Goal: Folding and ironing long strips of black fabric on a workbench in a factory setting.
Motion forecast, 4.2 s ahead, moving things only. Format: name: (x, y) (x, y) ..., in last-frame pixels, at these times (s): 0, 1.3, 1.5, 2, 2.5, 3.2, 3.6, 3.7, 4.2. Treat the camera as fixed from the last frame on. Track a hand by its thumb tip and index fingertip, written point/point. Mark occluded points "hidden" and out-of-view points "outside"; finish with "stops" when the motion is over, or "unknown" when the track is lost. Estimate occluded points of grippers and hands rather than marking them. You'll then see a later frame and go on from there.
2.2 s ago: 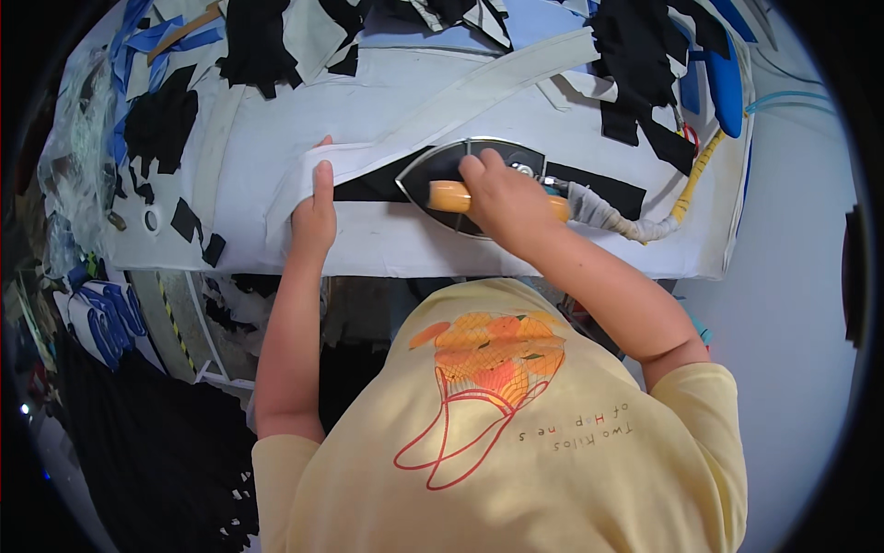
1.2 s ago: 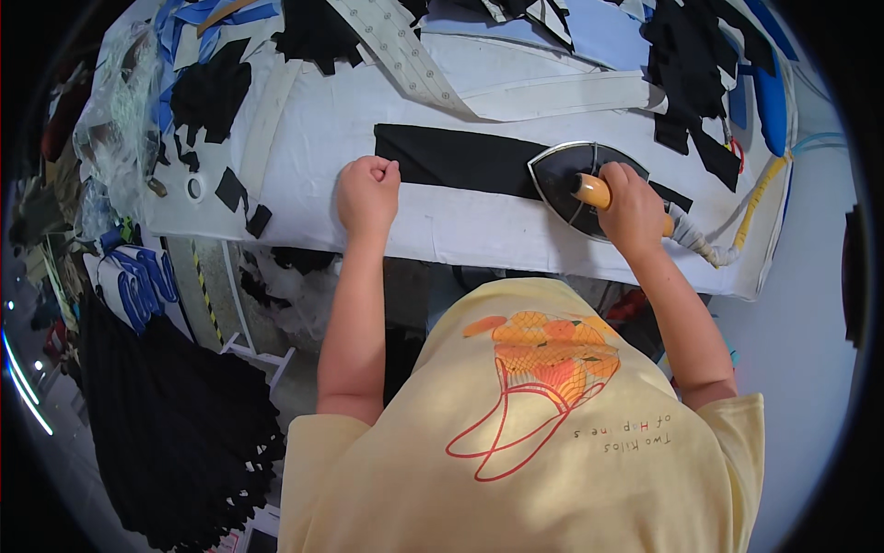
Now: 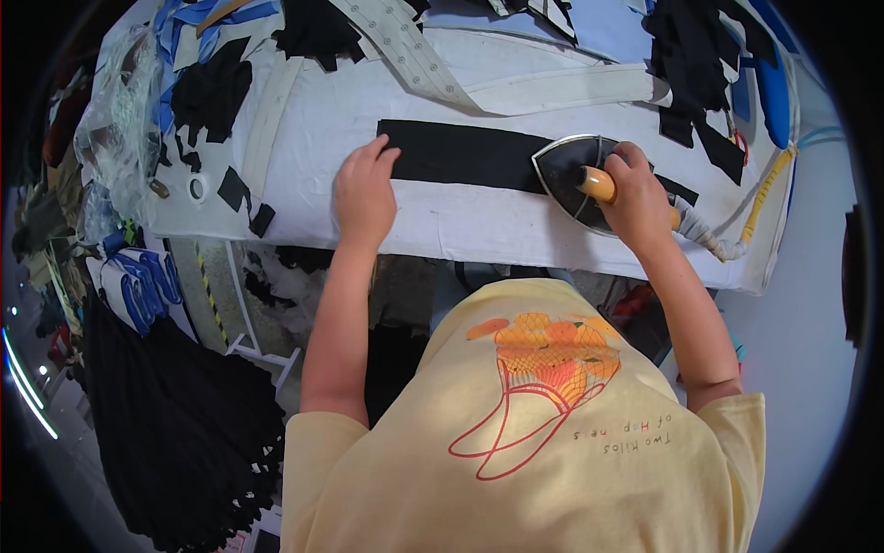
steam iron with wooden handle: (593, 181) (466, 165) (416, 141) (438, 144) (567, 176) (701, 217) (668, 206) (686, 216) (725, 232)
long black fabric strip: (517, 160) (537, 171) stops
long white template strip: (470, 102) (498, 48) (492, 25) (438, 34) (454, 46) stops
left hand: (384, 169)/(393, 153) outside outside outside (420, 158)/(417, 121) (416, 165)/(412, 121) (414, 166)/(411, 122) (429, 165)/(425, 123) (607, 171)/(603, 168)
right hand: (609, 189)/(610, 168) (460, 203)/(488, 166) (409, 166)/(420, 152) (433, 159)/(432, 147) (565, 189)/(567, 173) (702, 219)/(709, 210) (663, 215)/(663, 202) (685, 228)/(688, 213) (731, 235)/(735, 223)

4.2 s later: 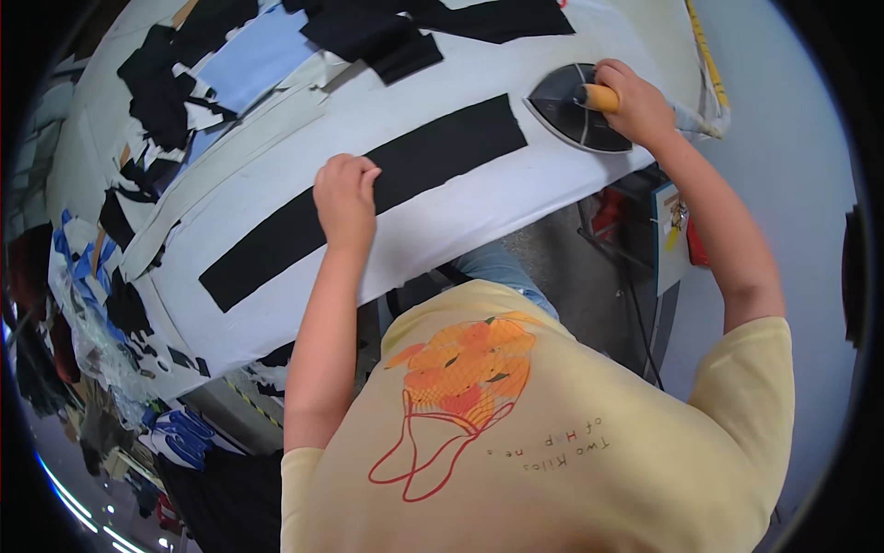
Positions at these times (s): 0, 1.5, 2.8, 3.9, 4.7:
steam iron with wooden handle: (584, 106) (345, 206) (492, 139) (613, 93) (613, 93)
long black fabric strip: (381, 177) (381, 177) (381, 177) (390, 175) (372, 240)
left hand: (372, 170)/(366, 170) (251, 288)/(226, 268) (224, 289)/(211, 279) (293, 391)/(294, 385) (193, 369)/(180, 355)
right hand: (609, 100)/(603, 81) (369, 194)/(358, 186) (521, 130)/(517, 121) (454, 152)/(413, 114) (574, 142)/(571, 127)

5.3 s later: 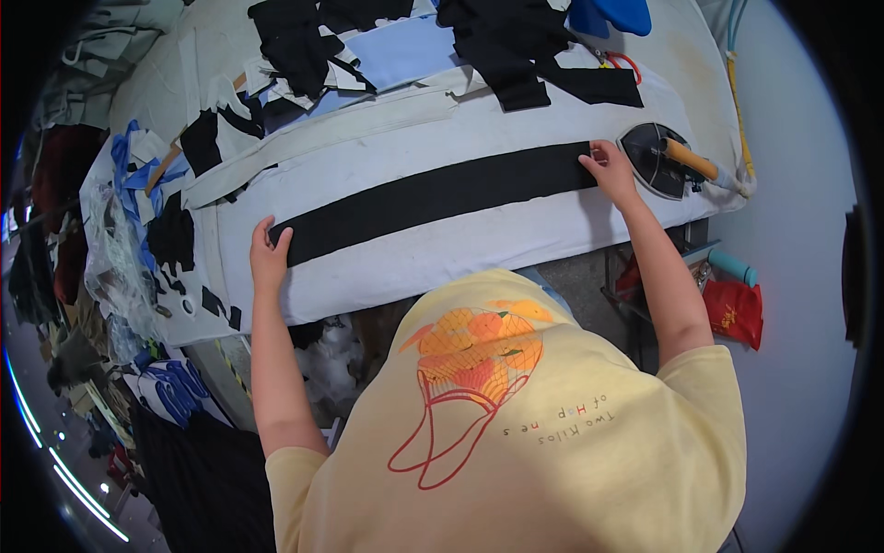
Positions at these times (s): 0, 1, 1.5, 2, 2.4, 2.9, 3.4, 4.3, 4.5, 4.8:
long black fabric strip: (435, 194) (441, 217) stops
long white template strip: (315, 138) (318, 141) (422, 178) (431, 195) (429, 196) (434, 200) stops
left hand: (288, 230)/(273, 216) (304, 164)/(346, 158) (233, 226)/(239, 206) (272, 241)/(275, 226) (274, 240)/(278, 228) (280, 241)/(280, 235) (287, 243)/(275, 242) stops
right hand: (580, 160)/(589, 155) (427, 121)/(448, 126) (585, 158)/(586, 164) (577, 169)/(583, 176) (576, 170)/(584, 180) (579, 169)/(589, 180) (583, 168)/(592, 178) stops

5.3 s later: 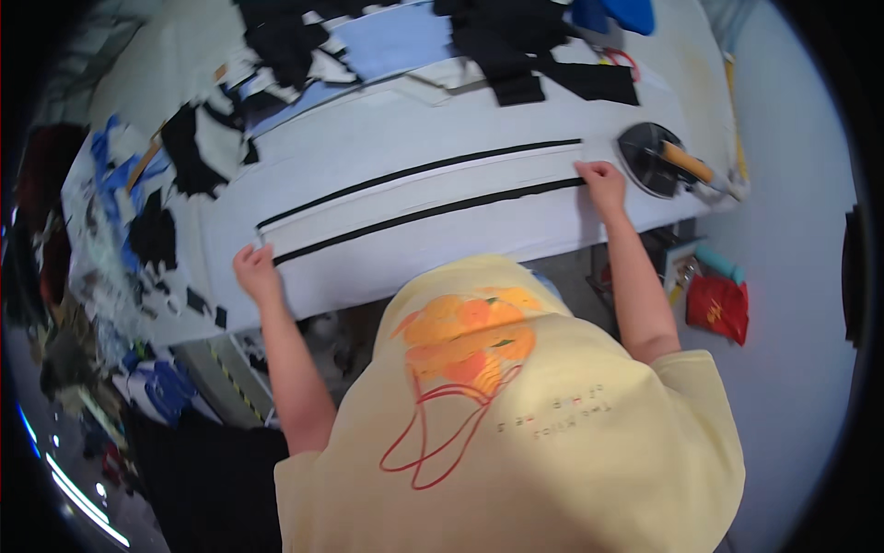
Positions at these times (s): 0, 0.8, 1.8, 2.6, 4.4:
left hand: (266, 245)/(248, 246) (260, 245)/(244, 246) (260, 245)/(244, 245) (262, 245)/(246, 246) (258, 218)/(257, 218)
right hand: (576, 163)/(584, 171) (574, 164)/(582, 175) (573, 165)/(581, 177) (582, 165)/(590, 167) (554, 180)/(561, 146)

